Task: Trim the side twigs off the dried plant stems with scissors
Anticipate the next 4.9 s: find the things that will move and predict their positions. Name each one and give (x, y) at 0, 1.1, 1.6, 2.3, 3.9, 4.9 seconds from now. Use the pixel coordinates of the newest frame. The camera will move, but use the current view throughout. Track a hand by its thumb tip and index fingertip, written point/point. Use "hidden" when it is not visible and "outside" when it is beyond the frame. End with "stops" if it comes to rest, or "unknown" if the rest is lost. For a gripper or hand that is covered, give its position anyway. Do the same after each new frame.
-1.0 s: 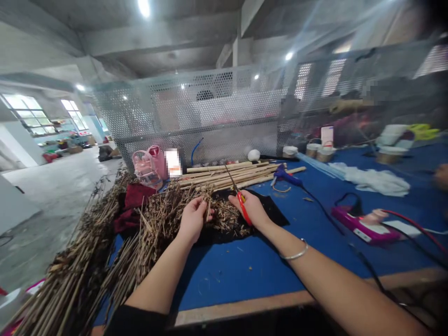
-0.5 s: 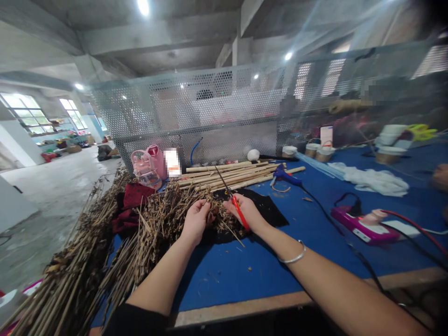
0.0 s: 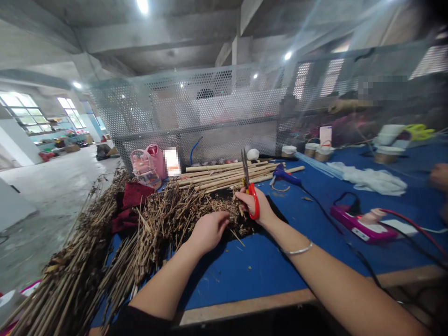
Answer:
red and yellow handled scissors: (249, 188) (254, 187) (257, 188) (248, 192) (249, 216) (246, 219)
left hand: (228, 221)/(233, 215) (195, 221)/(208, 214) (263, 254)/(254, 228) (232, 218)/(233, 221) (219, 212)/(224, 219) (221, 217)/(221, 228)
right hand: (236, 192)/(242, 195) (241, 190)/(248, 193) (244, 188)/(249, 192) (234, 196)/(240, 199) (235, 215)/(249, 225) (235, 218)/(254, 233)

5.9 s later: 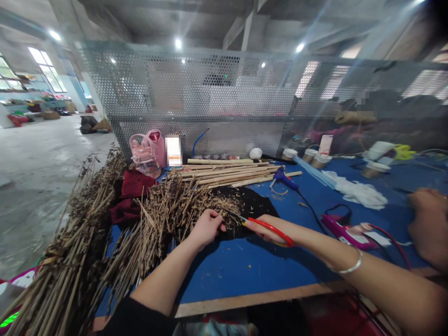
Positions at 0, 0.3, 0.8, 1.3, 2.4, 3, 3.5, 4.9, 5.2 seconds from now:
left hand: (223, 217)/(221, 217) (224, 217)/(221, 228) (221, 216)/(221, 228) (217, 211)/(217, 224) (217, 215)/(219, 227) (216, 211)/(221, 218) (222, 218)/(226, 229) (221, 214)/(223, 225) (225, 214)/(227, 224)
right hand: (246, 222)/(264, 236) (250, 216)/(267, 232) (248, 221)/(267, 237) (252, 217)/(264, 236) (242, 227)/(263, 238) (250, 216)/(257, 243) (239, 217)/(253, 237) (242, 220)/(257, 239) (244, 224)/(252, 241)

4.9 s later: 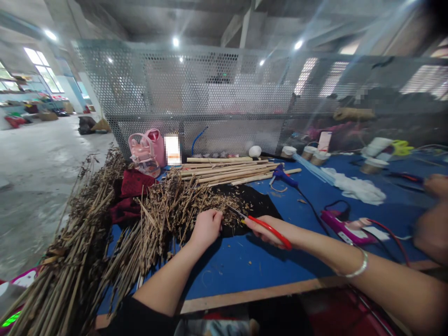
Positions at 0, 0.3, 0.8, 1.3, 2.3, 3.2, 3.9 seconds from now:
red and yellow handled scissors: (255, 222) (254, 224) (249, 226) (262, 216) (254, 225) (243, 227) (241, 225)
left hand: (221, 211)/(223, 223) (225, 212)/(227, 221) (223, 216)/(225, 229) (226, 214)/(227, 224) (219, 205)/(223, 208) (225, 212)/(228, 218) (228, 209)/(229, 216)
right hand: (243, 217)/(258, 236) (244, 221)/(253, 237) (237, 229)/(258, 237) (250, 217)/(261, 226) (242, 231)/(249, 224) (236, 227)/(248, 230) (233, 234)/(240, 221)

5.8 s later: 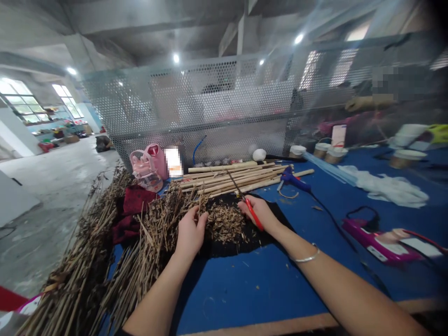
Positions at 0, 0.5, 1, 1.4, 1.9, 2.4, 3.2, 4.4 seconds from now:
red and yellow handled scissors: (247, 203) (230, 231) (238, 214) (240, 212) (248, 204) (249, 201) (233, 219) (231, 226)
dried plant stem with side twigs: hidden hidden hidden (214, 219) (208, 208) (220, 204) (228, 240) (232, 253)
left hand: (207, 214)/(203, 207) (217, 216)/(216, 222) (207, 218)/(202, 204) (206, 209)/(211, 214) (187, 206)/(203, 215) (200, 209)/(204, 214) (204, 210)/(209, 214) (225, 221)/(224, 220)
right hand: (237, 203)/(244, 210) (223, 238)/(225, 235) (229, 226)/(236, 225) (229, 222)/(238, 222) (237, 212)/(244, 215) (238, 210)/(246, 211) (224, 224)/(231, 231) (224, 230)/(235, 228)

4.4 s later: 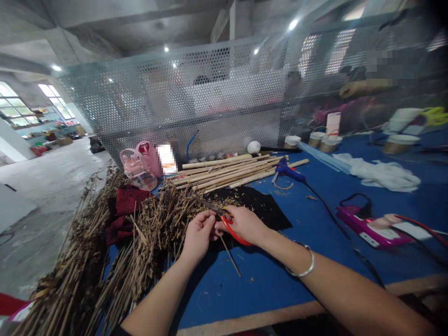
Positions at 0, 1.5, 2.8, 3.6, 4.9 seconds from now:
dried plant stem with side twigs: (225, 247) (224, 245) (219, 244) (218, 237) (220, 234)
left hand: (217, 216)/(217, 215) (215, 215)/(218, 221) (210, 214)/(212, 220) (218, 220)/(220, 222) (223, 224)/(229, 225)
right hand: (217, 225)/(228, 222) (217, 229)/(226, 219) (216, 230)/(225, 220) (218, 223)/(226, 216) (214, 226)/(222, 215)

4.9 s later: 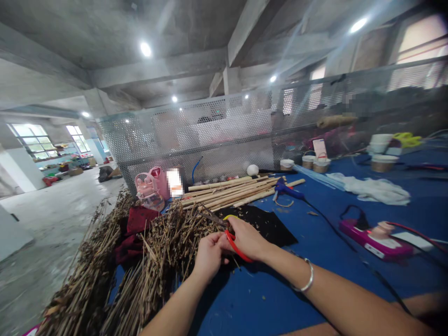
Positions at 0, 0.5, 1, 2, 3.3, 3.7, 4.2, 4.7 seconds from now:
dried plant stem with side twigs: (227, 247) (225, 246) (223, 244) (221, 241) (218, 238) (221, 239) (220, 235) (220, 233)
left hand: (229, 236)/(235, 238) (227, 234)/(233, 237) (226, 233)/(230, 240) (223, 231)/(227, 235) (220, 229)/(220, 237) (224, 231)/(226, 234) (224, 233)/(225, 236) (224, 233)/(226, 239)

